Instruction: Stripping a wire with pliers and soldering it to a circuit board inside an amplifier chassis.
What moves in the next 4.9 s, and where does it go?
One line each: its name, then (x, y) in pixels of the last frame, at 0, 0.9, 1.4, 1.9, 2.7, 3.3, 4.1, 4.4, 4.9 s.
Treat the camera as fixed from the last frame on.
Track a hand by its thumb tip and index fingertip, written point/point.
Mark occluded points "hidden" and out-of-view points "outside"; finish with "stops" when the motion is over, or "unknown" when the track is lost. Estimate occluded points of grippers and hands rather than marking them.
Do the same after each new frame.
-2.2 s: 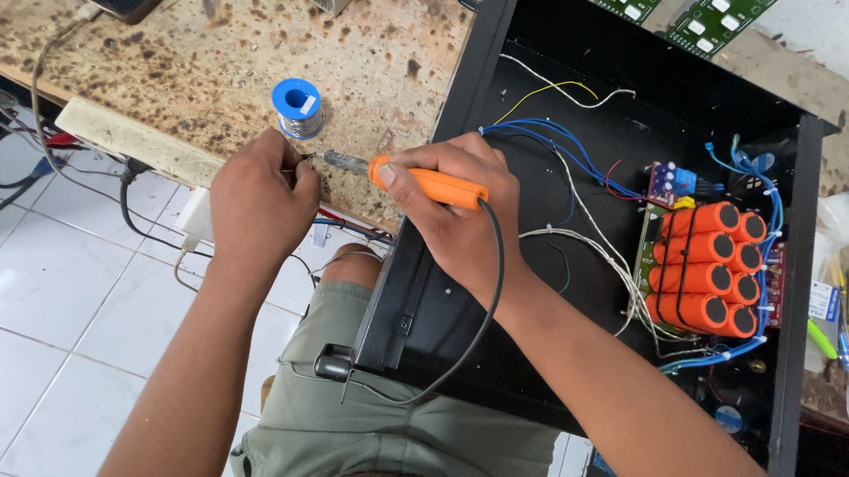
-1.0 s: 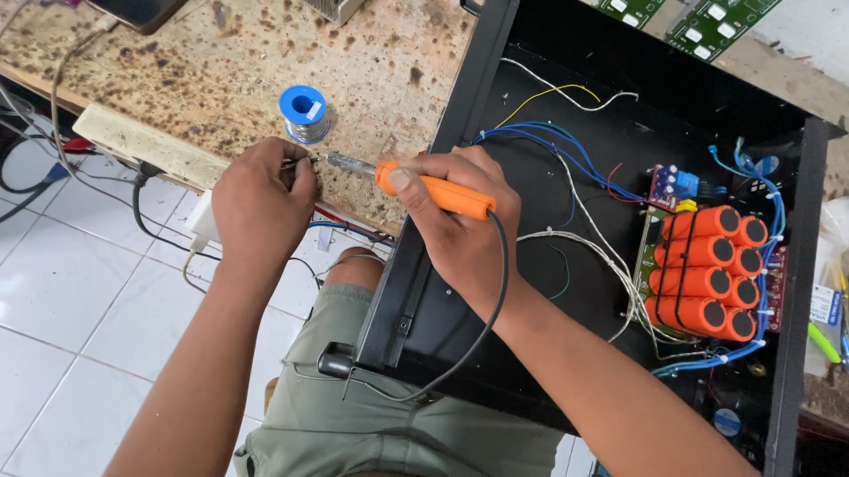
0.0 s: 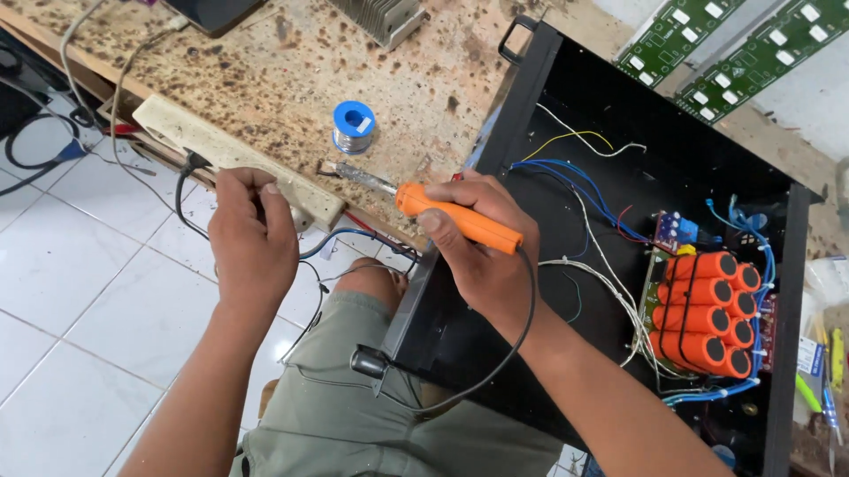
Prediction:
orange-handled soldering iron: (427, 205) (397, 203) stops
small dark component with wire leads: (257, 196) (278, 193) (280, 189) (283, 189) (282, 183) (283, 181) (288, 179) stops
left hand: (264, 190)/(268, 182) (285, 182)/(282, 185) (287, 181)/(284, 182) (293, 180)/(289, 182) (285, 181)/(289, 175) (282, 180)/(293, 166) (282, 179)/(296, 158) (279, 184)/(292, 163) (284, 179)/(294, 165)
right hand: (425, 212)/(429, 194) (402, 216)/(410, 199) (399, 215)/(400, 193) (400, 216)/(402, 193) (397, 218)/(400, 193) (395, 214)/(398, 190) stops

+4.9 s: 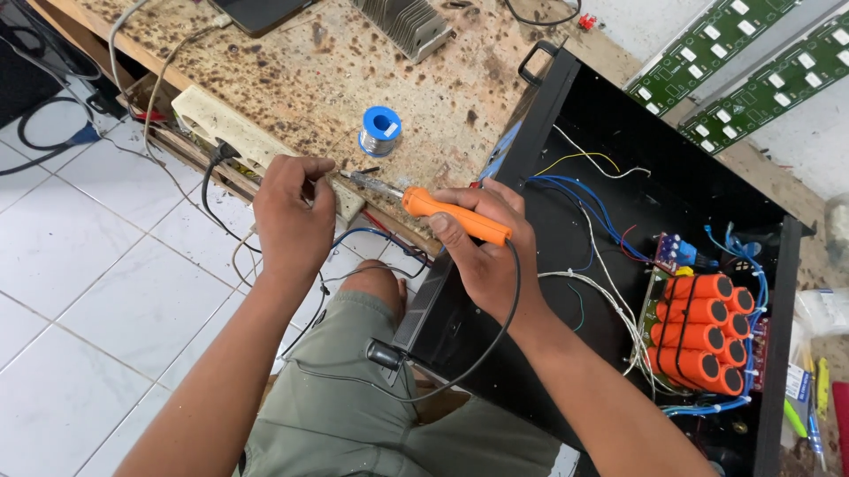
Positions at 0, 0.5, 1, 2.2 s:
small dark component with wire leads: (324, 176) (324, 176) (324, 176) (293, 214)
left hand: (318, 179)/(329, 166) (318, 178)/(328, 161) (322, 178)/(333, 160) (292, 222)/(289, 200)
right hand: (436, 215)/(435, 197) (436, 215)/(436, 196) (436, 214)/(436, 195) (452, 209)/(448, 194)

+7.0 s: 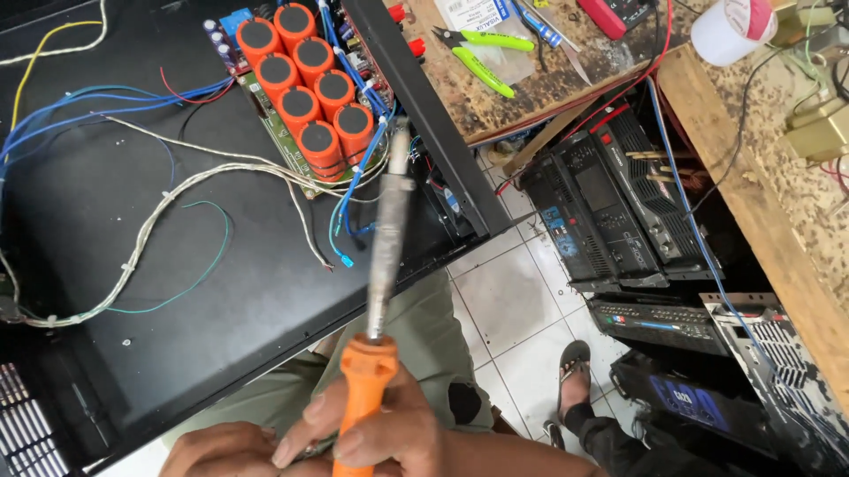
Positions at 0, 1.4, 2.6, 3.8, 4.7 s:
orange-handled soldering iron: (370, 360) (553, 215) (567, 218) (565, 214) (543, 238)
small dark component with wire leads: (316, 448) (380, 208) hidden hidden hidden
left hand: (293, 452)/outside (376, 216)/(366, 217) (389, 159)/(367, 174) (391, 156)/(366, 175) outside
right hand: (339, 454)/(347, 443) (484, 258)/(529, 246) (494, 258)/(529, 252) (493, 258)/(528, 249) (484, 266)/(527, 256)

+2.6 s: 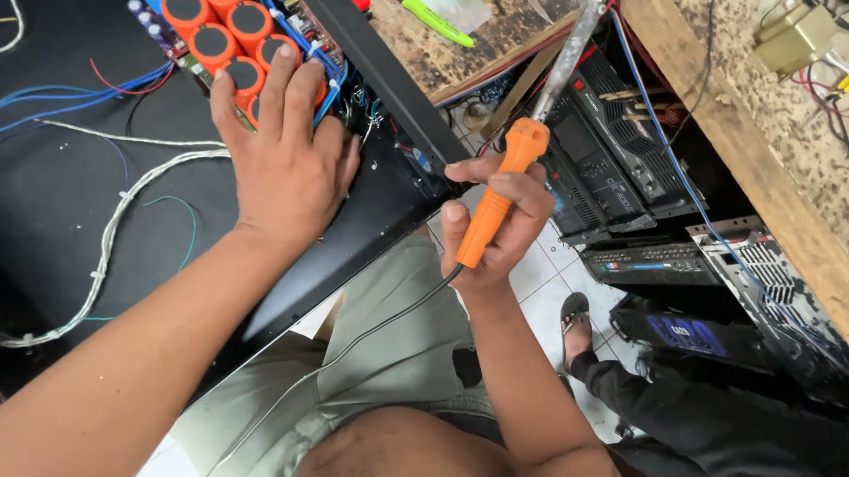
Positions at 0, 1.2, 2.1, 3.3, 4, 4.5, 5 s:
orange-handled soldering iron: (524, 146) (523, 143) (503, 171) (465, 240) (493, 179) (493, 184) (417, 309)
left hand: (344, 121)/(322, 139) (345, 117)/(322, 139) outside unknown
right hand: (457, 200)/(491, 188) (457, 201)/(490, 186) (449, 211)/(492, 194) (422, 241)/(458, 208) (441, 227)/(479, 204) (456, 243)/(489, 224) (388, 368)/(429, 378)

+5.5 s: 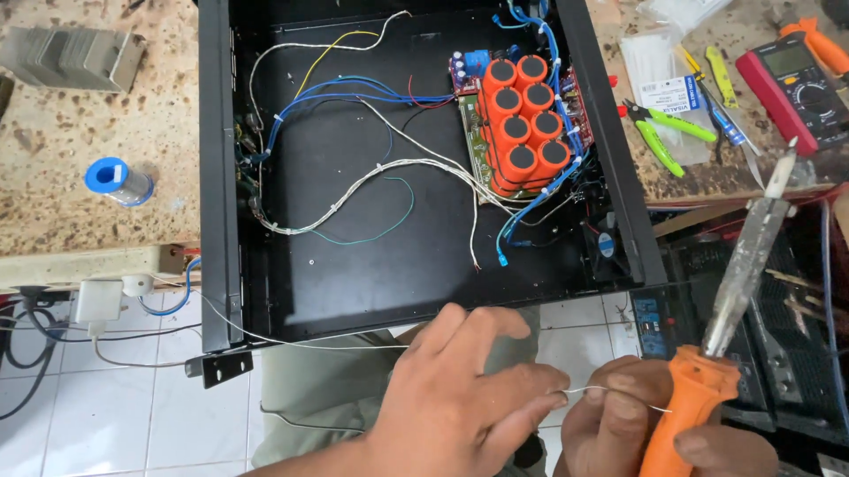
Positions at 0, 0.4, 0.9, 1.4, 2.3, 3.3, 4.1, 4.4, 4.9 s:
orange-handled soldering iron: (700, 379) (747, 379) outside (666, 323) (635, 273) (628, 269) (622, 250) stops
long strand of solder wire: (378, 347) (379, 346) (368, 289) (412, 214) (425, 198) (416, 198) stops
left hand: (552, 390)/(558, 382) (540, 389)/(544, 380) (506, 272)/(497, 282) (538, 219)/(524, 219) (540, 212)/(526, 207) stops
right hand: (637, 393)/(680, 416) (672, 388)/(722, 429) outside (679, 351)/(680, 334) (628, 290)/(632, 279) (625, 281)/(643, 277) (606, 258)/(632, 251) (601, 253)/(626, 246) (609, 261)/(626, 254)

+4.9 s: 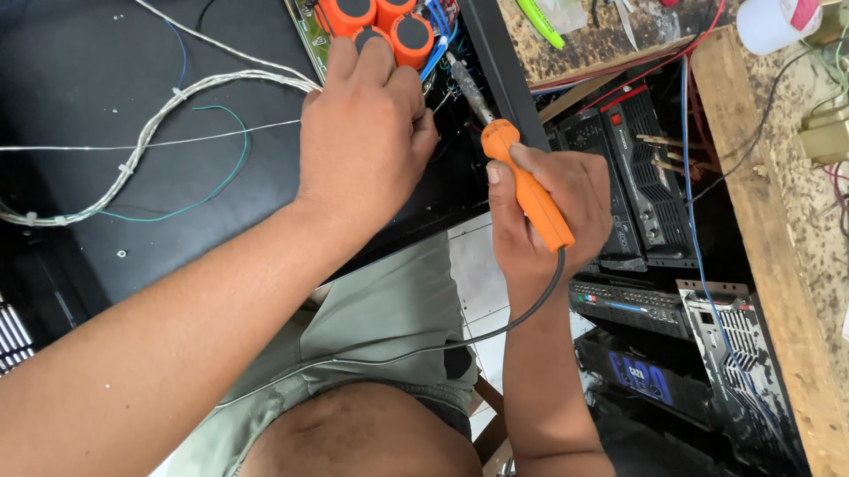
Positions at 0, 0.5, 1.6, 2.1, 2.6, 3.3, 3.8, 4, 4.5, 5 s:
orange-handled soldering iron: (507, 150) (501, 151) (514, 133) (510, 128) (508, 136) (507, 130) (509, 152) (512, 142) (507, 133) (502, 132)
long strand of solder wire: (232, 133) (242, 129) (290, 115) (287, 116) (285, 116) (283, 115) (275, 126) stops
left hand: (416, 114)/(395, 111) (420, 111)/(397, 114) (428, 105)/(408, 115) (429, 102)/(408, 115) (430, 100)/(407, 116) (434, 101)/(407, 110) (428, 96)/(404, 109) stops
right hand: (498, 165)/(515, 152) (494, 164)/(501, 160) (504, 149)/(504, 144) (501, 144)/(497, 143) (506, 150)/(498, 151) (505, 141)/(494, 143) (502, 168)/(506, 165) (507, 159)/(506, 156) (502, 146)/(500, 147) (501, 147)/(493, 147)

